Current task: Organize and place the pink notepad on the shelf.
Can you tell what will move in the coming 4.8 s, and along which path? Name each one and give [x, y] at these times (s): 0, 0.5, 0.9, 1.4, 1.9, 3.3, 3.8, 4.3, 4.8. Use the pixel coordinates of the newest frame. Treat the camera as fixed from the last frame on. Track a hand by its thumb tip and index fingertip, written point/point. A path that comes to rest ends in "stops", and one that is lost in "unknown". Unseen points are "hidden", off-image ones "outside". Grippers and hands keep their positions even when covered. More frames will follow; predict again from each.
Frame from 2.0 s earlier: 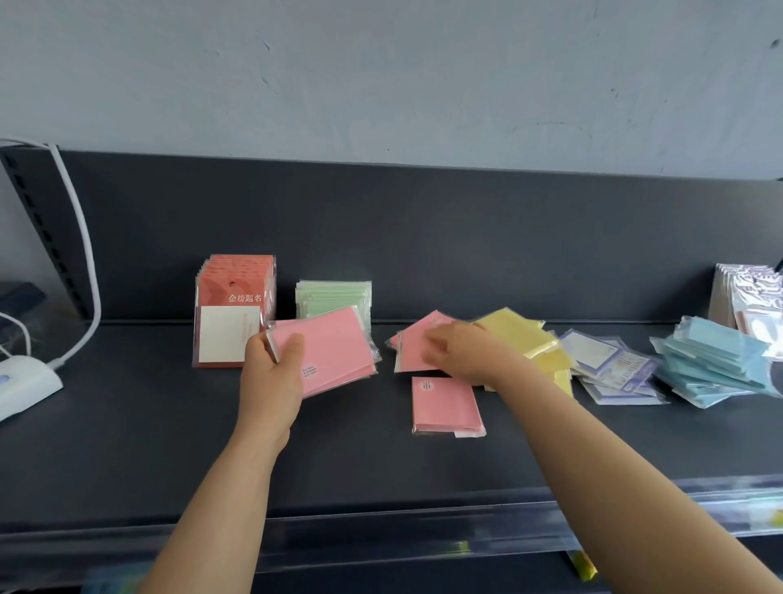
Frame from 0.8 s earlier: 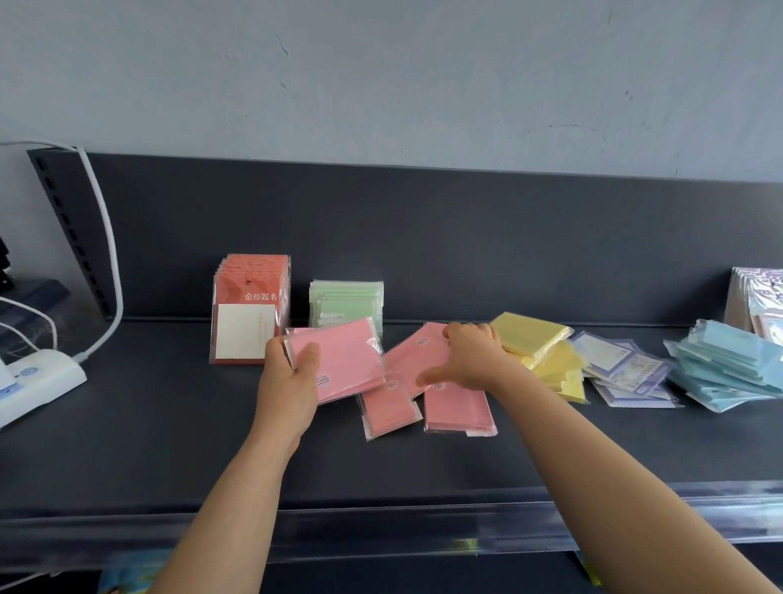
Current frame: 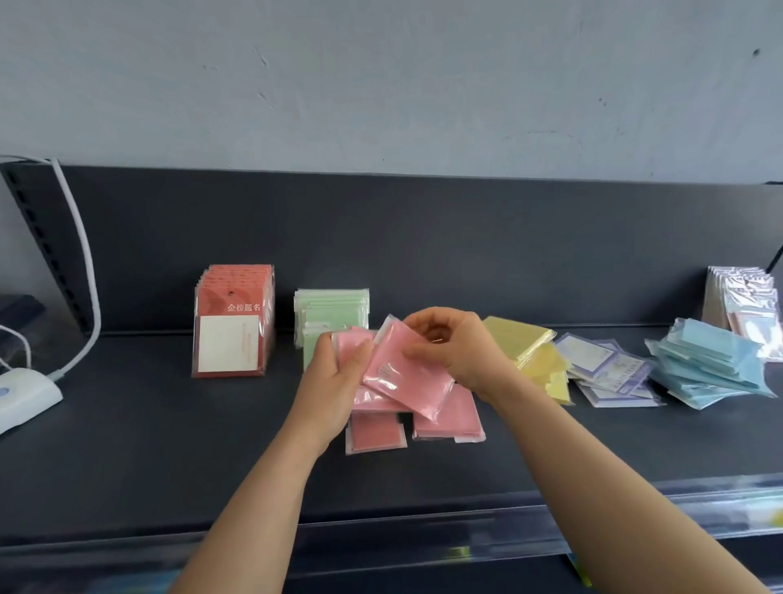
stack of pink notepads: [365, 374] [302, 376] [305, 371] [307, 371] [332, 360] [435, 336] [430, 319] stops
large pink notepad: [410, 369] [341, 358] [339, 352] [338, 353] [367, 344] hidden hidden hidden hidden
square pink notepad: hidden [423, 349] [404, 394] [409, 404] stops
large yellow notepad: [516, 339] [516, 339] [516, 339] [497, 346] [519, 343] [526, 345] stops
left hand: [364, 339]/[360, 340] [299, 347]/[286, 344] [298, 344]/[285, 341] [295, 344]/[285, 343] [324, 335]/[319, 328] [414, 336]/[395, 306] [404, 320]/[398, 315] [405, 329]/[395, 282] [407, 319]/[392, 294]
right hand: [403, 352]/[402, 331] [446, 363]/[435, 360] [442, 368]/[430, 379] [501, 359]/[482, 346] [507, 375]/[495, 344] [458, 344]/[457, 311] [461, 328]/[444, 324] [458, 327]/[447, 288] [455, 322]/[443, 313]

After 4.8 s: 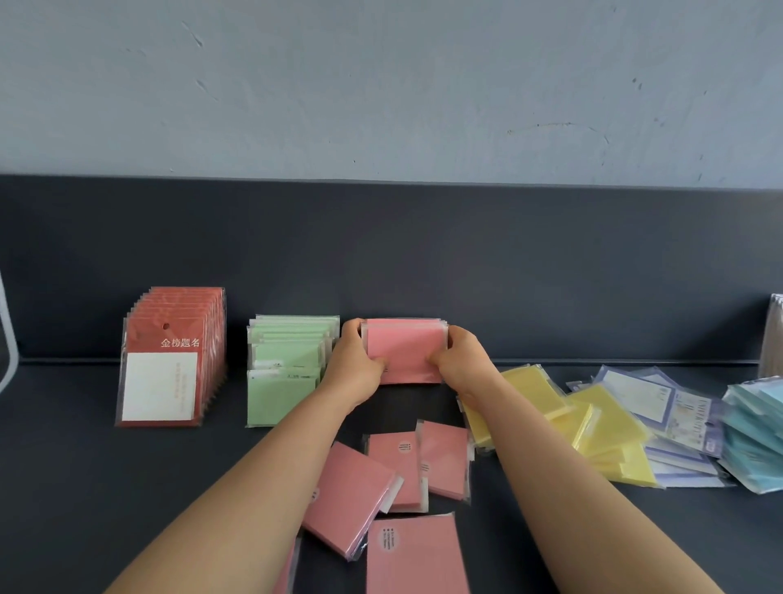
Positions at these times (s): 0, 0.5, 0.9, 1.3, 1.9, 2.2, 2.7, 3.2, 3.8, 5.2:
square pink notepad: [416, 561] [416, 561] [416, 561] [416, 561] [416, 561] [416, 561] outside [371, 488] [368, 432] [408, 369]
square pink notepad: [349, 498] [349, 498] [349, 498] [349, 498] [349, 498] [344, 506] [309, 485] [316, 467] hidden hidden
left hand: [381, 354]/[367, 322] [379, 359]/[364, 345] [382, 367]/[364, 348] [397, 381]/[355, 338] [377, 458]/[348, 390] [369, 537]/[333, 466] [311, 473]/[309, 398] [326, 432]/[348, 427] [305, 487]/[295, 429] [398, 387]/[380, 358]
right hand: [441, 358]/[427, 345] [436, 367]/[433, 353] [435, 366]/[445, 351] [461, 394]/[473, 382] [447, 416]/[438, 396] [423, 519]/[438, 451] outside/[430, 511] [395, 459]/[403, 426] [399, 420]/[404, 392] [427, 377]/[443, 348]

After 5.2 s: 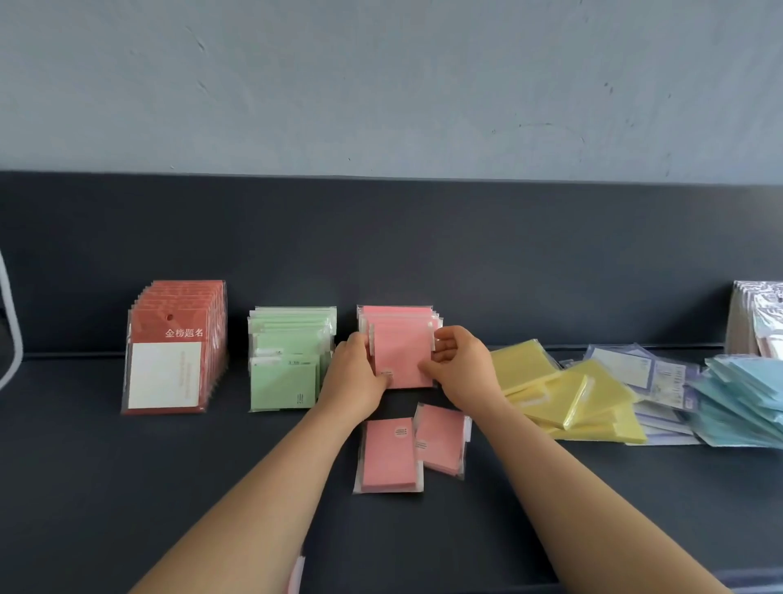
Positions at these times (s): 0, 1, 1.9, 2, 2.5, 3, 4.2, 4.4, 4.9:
small pink notepad: [295, 576] [295, 576] [295, 576] [295, 576] [255, 562] [291, 464] [406, 407] [404, 411] [397, 373]
small pink notepad: [389, 454] [389, 454] [397, 438] [393, 442] [364, 451] [389, 442] hidden hidden hidden
left hand: [393, 372]/[375, 345] [387, 368]/[357, 345] [393, 442]/[378, 415] [388, 438]/[371, 415] [303, 542]/[269, 489] [298, 424]/[302, 402] [382, 398]/[371, 349] [383, 415]/[385, 382] [375, 381]/[366, 368]
right hand: [421, 362]/[435, 335] [414, 370]/[436, 357] [437, 436]/[420, 411] [431, 435]/[409, 418] [381, 457]/[382, 425] [405, 453]/[407, 424] [422, 414]/[404, 371] [417, 408]/[411, 354] [416, 382]/[427, 347]

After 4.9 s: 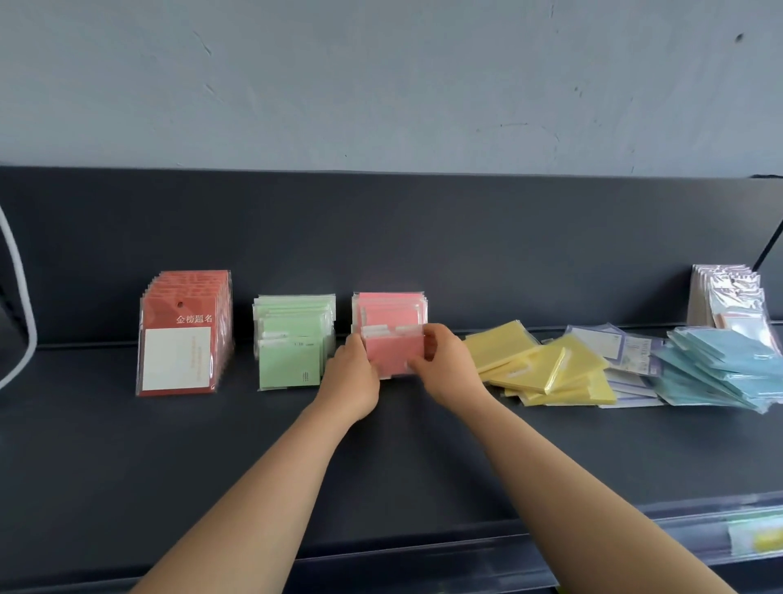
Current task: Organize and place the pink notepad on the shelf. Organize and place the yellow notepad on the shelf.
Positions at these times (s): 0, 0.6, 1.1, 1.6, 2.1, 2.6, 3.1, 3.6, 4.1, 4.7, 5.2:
large yellow notepad: [499, 347] [499, 347] [499, 347] [499, 347] [529, 339] [505, 321] [494, 345] [497, 345] [508, 353] hidden hidden
large yellow notepad: hidden hidden hidden hidden hidden [575, 354] [573, 353] [535, 349] [559, 334] [484, 382] [501, 373]
left hand: [374, 359]/[365, 349] [381, 356]/[365, 352] [383, 358]/[362, 352] [471, 341]/[448, 316] [527, 349]/[488, 346] [481, 317]/[476, 312] [468, 348]/[464, 340] [480, 352]/[469, 337] [482, 335]/[488, 333] [467, 374]/[463, 363] [474, 368]/[483, 355]
right hand: [412, 359]/[421, 328] [406, 365]/[413, 361] [407, 363]/[418, 338] [505, 360]/[527, 318] [554, 363]/[555, 327] [562, 359]/[557, 317] [566, 369]/[573, 326] [550, 334]/[537, 328] [572, 318]/[562, 300] [603, 352]/[617, 321] [619, 357]/[616, 346]

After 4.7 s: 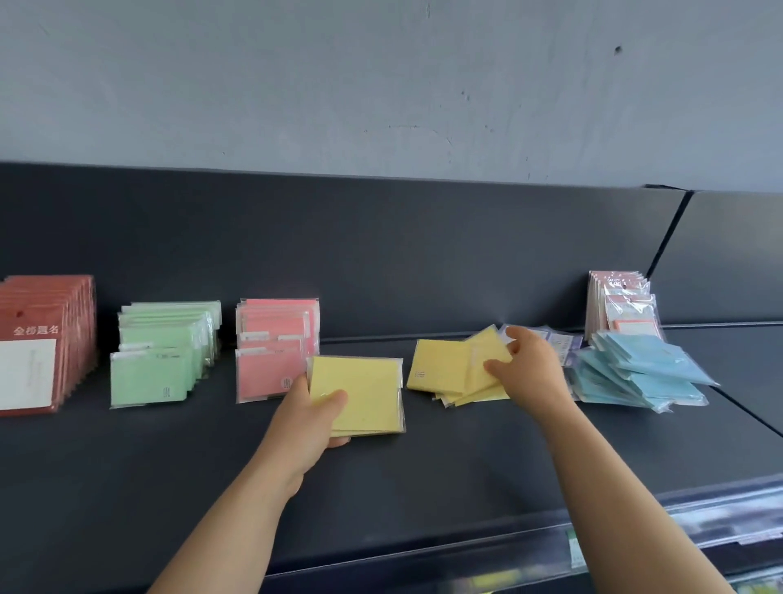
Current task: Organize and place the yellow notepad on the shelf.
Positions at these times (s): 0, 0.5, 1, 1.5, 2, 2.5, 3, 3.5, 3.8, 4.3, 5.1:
large yellow notepad: [356, 394] [373, 384] hidden hidden hidden hidden hidden hidden hidden hidden hidden
large yellow notepad: [486, 360] [460, 365] [369, 389] [365, 388] [364, 381] hidden hidden hidden hidden hidden hidden
large yellow notepad: hidden hidden [473, 370] [458, 363] [442, 354] [383, 377] [376, 374] [363, 371] [365, 370] [378, 357] hidden
square yellow notepad: hidden hidden hidden hidden hidden [476, 380] [476, 380] [467, 421] [498, 404] [476, 405] [476, 405]
left hand: [338, 387]/[337, 375] [345, 380]/[357, 366] [347, 383]/[341, 370] [344, 381]/[335, 368] [339, 374]/[342, 365] [359, 370]/[354, 359] [352, 370]/[349, 358] [340, 366]/[337, 355] [340, 363]/[341, 351] [348, 339]/[349, 339] [372, 341]/[368, 321]
right hand: [489, 360]/[508, 328] [490, 367]/[485, 356] [448, 381]/[458, 368] [491, 378]/[494, 373] [484, 365]/[488, 367] [511, 367]/[531, 355] [512, 370]/[523, 355] [469, 436]/[473, 396] [509, 397]/[507, 379] [485, 368]/[491, 349] [422, 348]/[418, 329]

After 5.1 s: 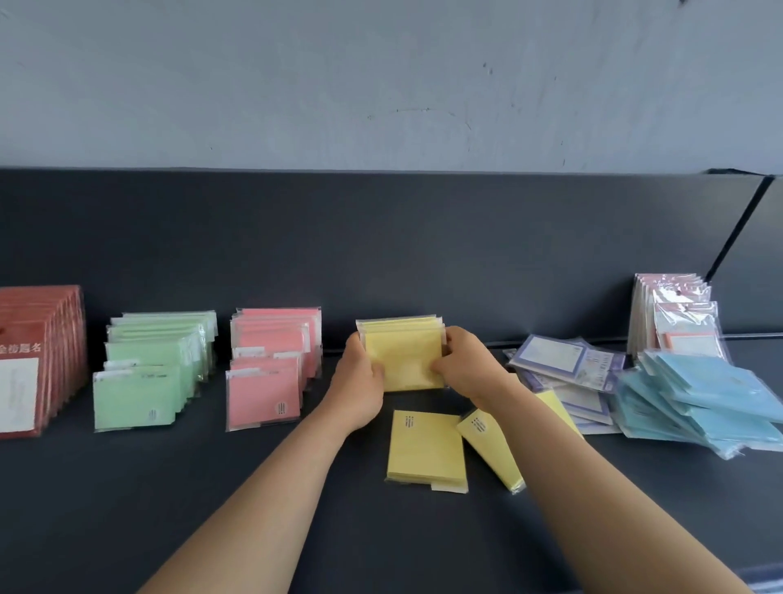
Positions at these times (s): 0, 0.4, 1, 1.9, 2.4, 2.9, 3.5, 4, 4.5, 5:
large yellow notepad: [401, 354] [391, 340] stops
square yellow notepad: [427, 449] [427, 449] [427, 449] [429, 452] [409, 447] [429, 433] hidden hidden hidden hidden
square yellow notepad: [492, 448] [492, 448] [492, 448] [509, 443] [522, 438] [473, 469] [434, 440] [431, 454] [425, 435] [397, 413]
small yellow notepad: [558, 414] [558, 414] [558, 414] [558, 414] [558, 414] [558, 414] [516, 453] [498, 448] [442, 437] [408, 419]
small yellow notepad: [499, 386] [499, 386] [499, 386] [499, 386] [499, 386] [499, 386] [499, 386] [499, 386] [499, 386] [476, 401]
left hand: [378, 357]/[374, 333] [372, 350]/[359, 331] [390, 361]/[351, 326] [437, 476]/[409, 402] [390, 433]/[394, 401] [444, 439]/[434, 410] [399, 422]/[384, 403] [400, 430]/[390, 407] [430, 443]/[396, 411] [390, 426]/[367, 391]
right hand: [435, 363]/[431, 341] [423, 355]/[423, 330] [407, 367]/[425, 332] [504, 454]/[489, 376] [522, 432]/[515, 388] [457, 438]/[456, 398] [525, 467]/[540, 414] [514, 502]/[517, 438] [448, 462]/[449, 416] [488, 421]/[501, 408]

